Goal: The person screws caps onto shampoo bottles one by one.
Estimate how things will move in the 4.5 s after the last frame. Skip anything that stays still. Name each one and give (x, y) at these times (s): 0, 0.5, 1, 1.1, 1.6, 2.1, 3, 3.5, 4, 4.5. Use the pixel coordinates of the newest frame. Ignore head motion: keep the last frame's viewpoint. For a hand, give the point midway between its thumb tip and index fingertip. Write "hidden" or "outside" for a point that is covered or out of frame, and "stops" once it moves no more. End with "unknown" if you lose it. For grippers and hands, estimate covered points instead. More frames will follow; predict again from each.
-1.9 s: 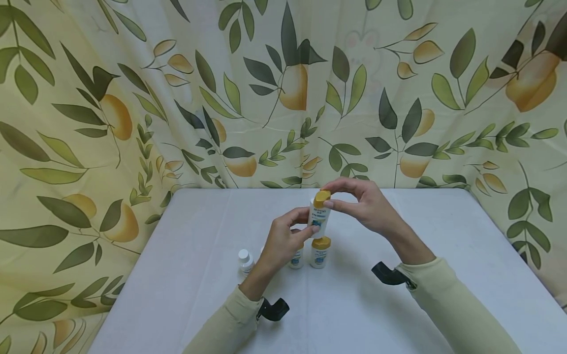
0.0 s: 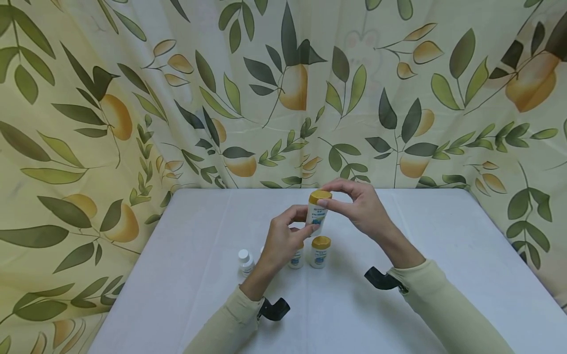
white shampoo bottle with yellow cap: (317, 212) (319, 209) (327, 210) (329, 211) (335, 215) (341, 219) (345, 231) (347, 240) (345, 247) (345, 250)
left hand: (326, 217) (328, 215) (336, 216) (338, 215) (343, 210) (353, 212) (356, 227) (356, 236) (355, 243) (355, 246)
right hand: (329, 198) (329, 194) (336, 195) (338, 196) (344, 202) (351, 207) (354, 221) (355, 230) (356, 236) (357, 238)

